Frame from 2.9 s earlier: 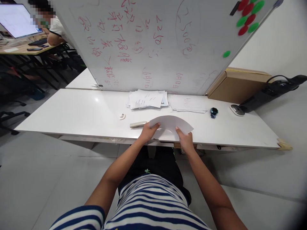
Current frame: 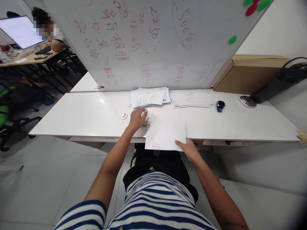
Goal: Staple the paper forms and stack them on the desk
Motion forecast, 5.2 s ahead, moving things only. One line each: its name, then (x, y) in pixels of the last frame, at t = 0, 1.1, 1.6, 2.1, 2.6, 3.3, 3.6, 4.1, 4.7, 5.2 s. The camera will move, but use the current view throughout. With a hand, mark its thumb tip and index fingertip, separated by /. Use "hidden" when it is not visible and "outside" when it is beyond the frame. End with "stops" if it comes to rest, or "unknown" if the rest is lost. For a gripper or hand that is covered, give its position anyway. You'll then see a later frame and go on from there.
paper form with one red stamp: (166, 137) (165, 136) (165, 136) (165, 137) (165, 136) (170, 135) (186, 123) (180, 125) (178, 125) (168, 109)
left hand: (147, 111)/(148, 112) (155, 114)/(150, 111) (155, 114)/(150, 111) (154, 115)/(151, 112) (155, 116)/(151, 111) (144, 115)/(146, 115) (144, 123)/(143, 120) stops
right hand: (175, 141)/(175, 138) (175, 140)/(175, 138) (175, 140)/(175, 137) (175, 141)/(175, 139) (174, 140)/(174, 139) (181, 139)/(181, 136) (195, 132)/(197, 130) (191, 131)/(193, 128) (189, 131)/(191, 127) (179, 113)/(181, 111)

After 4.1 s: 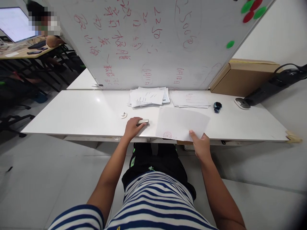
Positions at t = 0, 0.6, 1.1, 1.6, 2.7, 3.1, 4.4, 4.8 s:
beige stapler: (142, 122) (143, 121) (142, 121) (141, 122) (141, 121) (136, 118) stops
paper form with one red stamp: (181, 124) (179, 124) (169, 108) (148, 97) stops
paper form with two red stamps: (190, 99) (190, 99) (190, 99) (190, 99) (186, 98) (175, 110) (168, 143) (174, 127)
left hand: (145, 123)/(143, 120) (146, 123)/(143, 120) (146, 123)/(143, 122) (145, 123)/(142, 122) (145, 122)/(142, 122) (140, 119)/(137, 118) (147, 144)/(143, 136) (153, 130)/(154, 128)
right hand: (191, 130)/(192, 128) (189, 130)/(191, 127) (179, 113)/(181, 111) (159, 96)/(165, 91) (186, 103)/(185, 103) (179, 113)/(178, 114) (183, 146)/(182, 146) (182, 131)/(182, 128)

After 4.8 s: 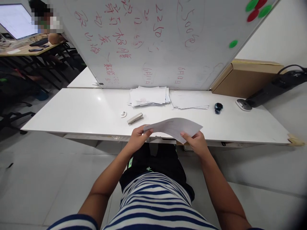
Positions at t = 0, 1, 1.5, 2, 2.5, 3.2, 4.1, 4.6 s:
beige stapler: (136, 118) (136, 118) (136, 118) (139, 117) (143, 122) (146, 118) hidden hidden
paper form with two red stamps: (173, 128) (161, 122) (165, 133) (170, 137) (164, 137) (162, 135) (163, 134) (163, 133)
left hand: (152, 130)/(153, 128) (153, 123)/(155, 122) (155, 130)/(155, 131) (141, 120)/(141, 116) (144, 118)/(146, 121) (151, 113)/(147, 110) (151, 114)/(148, 112) (151, 115)/(149, 112)
right hand: (181, 132)/(181, 129) (172, 127)/(170, 126) (176, 139)/(177, 136) (178, 142)/(178, 142) (172, 142)/(173, 144) (170, 141)/(172, 142) (171, 141)/(171, 142) (170, 141)/(171, 144)

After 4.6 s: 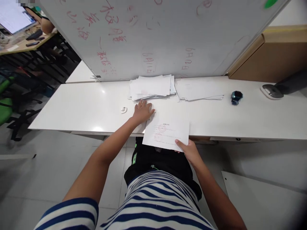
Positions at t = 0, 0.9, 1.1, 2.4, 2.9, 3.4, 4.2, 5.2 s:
paper form with two red stamps: (166, 133) (165, 134) (165, 134) (191, 134) (181, 127) (167, 95) (151, 86) (151, 86)
left hand: (154, 110)/(151, 106) (154, 110)/(152, 105) (154, 111)/(152, 105) (143, 120)/(139, 109) (143, 120)/(142, 116) (144, 120)/(142, 117) (143, 121)/(140, 120) (144, 120)/(144, 115)
right hand: (175, 139)/(176, 141) (175, 140)/(176, 142) (175, 140)/(176, 142) (196, 137)/(197, 134) (191, 134)/(192, 133) (175, 101)/(176, 101) (179, 93)/(185, 86) (182, 96)/(185, 93)

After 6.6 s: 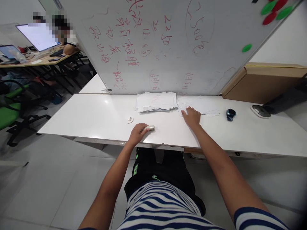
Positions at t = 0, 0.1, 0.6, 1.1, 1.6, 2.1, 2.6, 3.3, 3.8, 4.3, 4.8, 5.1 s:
paper form with faint print: (200, 106) (200, 106) (199, 107) (196, 107) (182, 137) (181, 147) (174, 129) (179, 131) (177, 129) (189, 141) (173, 146) (172, 149)
left hand: (149, 128)/(149, 127) (149, 128)/(150, 127) (149, 128)/(149, 127) (147, 126)/(146, 124) (163, 139)/(160, 130) (166, 147)/(166, 145) (165, 128)/(164, 126) (164, 131)/(163, 133) (164, 131)/(163, 132) (186, 150)/(183, 136) (157, 135)/(156, 129) (159, 138)/(157, 132)
right hand: (183, 111)/(185, 109) (183, 112)/(185, 110) (185, 112)/(185, 115) (204, 104)/(201, 109) (202, 133)/(198, 134) (191, 151)/(188, 145) (183, 132)/(180, 130) (183, 134)/(181, 132) (184, 134)/(182, 133) unknown

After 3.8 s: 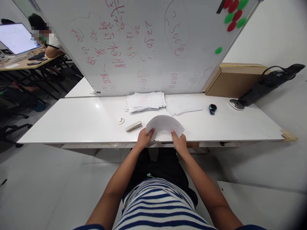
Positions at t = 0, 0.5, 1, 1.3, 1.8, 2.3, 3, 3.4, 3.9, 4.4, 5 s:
paper form with faint print: (165, 125) (170, 131) (162, 140) (162, 144) (164, 138) (161, 135) (160, 134) (161, 134) (162, 132) (162, 132) (165, 132)
left hand: (155, 129)/(154, 130) (173, 143)/(170, 131) (148, 133)/(147, 128) (150, 135)/(147, 131) (141, 126)/(138, 121) (138, 123)/(140, 124) (144, 116)/(141, 113) (146, 119)/(142, 111) (147, 119)/(142, 109) (146, 118)/(142, 110) (142, 114)/(141, 112)

